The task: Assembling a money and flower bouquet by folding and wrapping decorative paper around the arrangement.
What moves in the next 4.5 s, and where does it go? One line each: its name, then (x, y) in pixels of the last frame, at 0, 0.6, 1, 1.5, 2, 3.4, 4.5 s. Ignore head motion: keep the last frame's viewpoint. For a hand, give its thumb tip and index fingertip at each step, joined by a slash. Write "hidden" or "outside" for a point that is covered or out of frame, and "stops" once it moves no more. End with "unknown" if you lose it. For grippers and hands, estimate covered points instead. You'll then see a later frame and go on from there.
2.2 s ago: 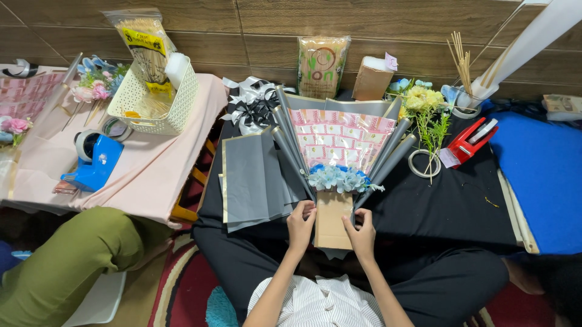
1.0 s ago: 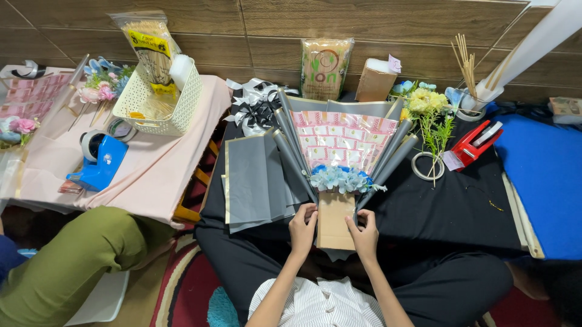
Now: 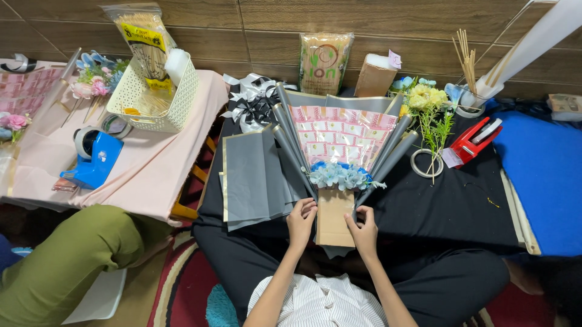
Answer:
left hand: (315, 208)/(313, 200) (315, 207)/(315, 199) (316, 205)/(317, 198) (319, 208)/(319, 205) (331, 213)/(323, 205) (329, 214)/(322, 203) (319, 208)/(316, 202)

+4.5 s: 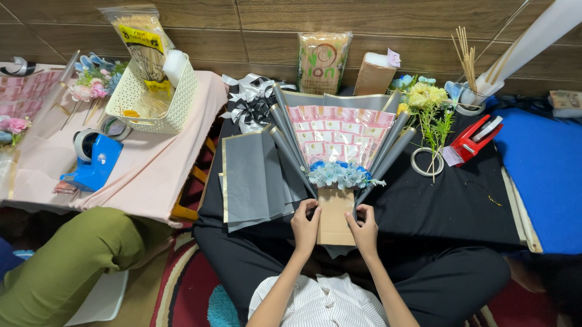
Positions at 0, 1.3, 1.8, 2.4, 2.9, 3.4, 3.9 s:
left hand: (319, 208)/(316, 202) (314, 209)/(310, 188) (314, 209)/(312, 196) (317, 204)/(315, 200) (316, 205)/(314, 201) (317, 204)/(313, 200) (330, 214)/(323, 205)

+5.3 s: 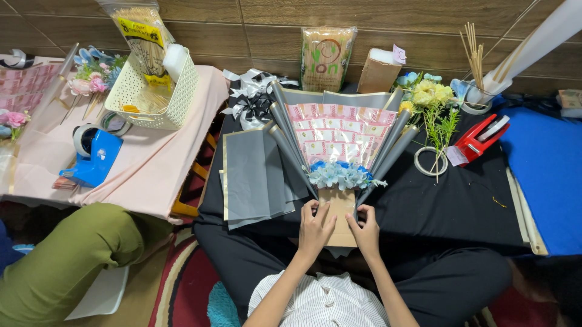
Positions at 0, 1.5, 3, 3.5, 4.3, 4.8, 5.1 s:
left hand: (336, 216)/(328, 204) (332, 216)/(327, 204) (332, 216)/(328, 204) (333, 215)/(306, 191) stops
right hand: (348, 212)/(359, 207) (488, 146)/(491, 144) (467, 162)/(467, 163) (396, 188)/(394, 184) (320, 207)/(304, 182) (319, 207)/(305, 178) (314, 205)/(305, 174)

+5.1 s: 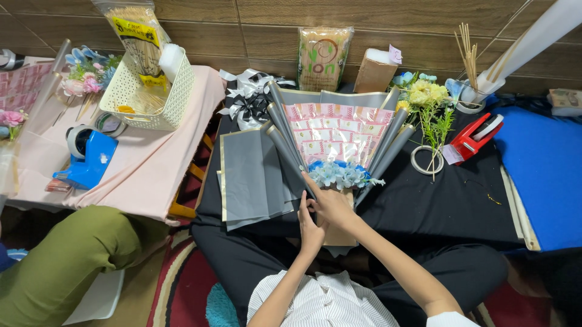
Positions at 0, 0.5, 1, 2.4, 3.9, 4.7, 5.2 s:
left hand: (329, 221)/(304, 194) (328, 217)/(306, 190) (327, 215)/(306, 193) (326, 217)/(311, 197) (328, 184)/(298, 171) (267, 111)/(275, 109) (242, 140)/(246, 125)
right hand: (312, 205)/(303, 174) (315, 204)/(304, 173) (321, 202)/(306, 177) (330, 203)/(317, 173) (340, 212)/(356, 200) stops

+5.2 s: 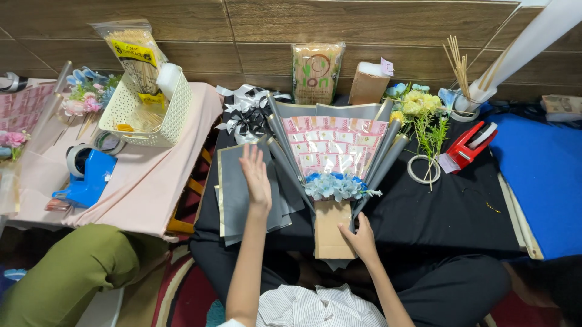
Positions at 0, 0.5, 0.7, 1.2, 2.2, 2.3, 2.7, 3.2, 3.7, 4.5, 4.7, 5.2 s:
money and flower bouquet in gray wrapping paper: (334, 170) (331, 171) (332, 170) (334, 167) (330, 157) (330, 156) (328, 158) (327, 156) (334, 154) (324, 129) (295, 142) (292, 140)
left hand: (238, 158)/(243, 143) (305, 187)/(294, 184) (303, 189)/(293, 184) (321, 190)/(297, 177) (277, 171)/(289, 156) (275, 169)/(288, 156) (270, 170)/(289, 156) (265, 171)/(287, 156) (263, 167)/(280, 155) (330, 233)/(325, 203) (324, 220)/(326, 208) (326, 218)/(322, 200)
right hand: (338, 224)/(358, 212) (339, 225)/(357, 210) (338, 225)/(355, 210) (341, 225)/(355, 211) (335, 223)/(351, 204) (335, 224)/(351, 204) (331, 227)/(351, 204) (331, 225)/(349, 202) (331, 223)/(353, 203) (334, 224)/(365, 202) (332, 221)/(356, 204) (331, 225)/(346, 200)

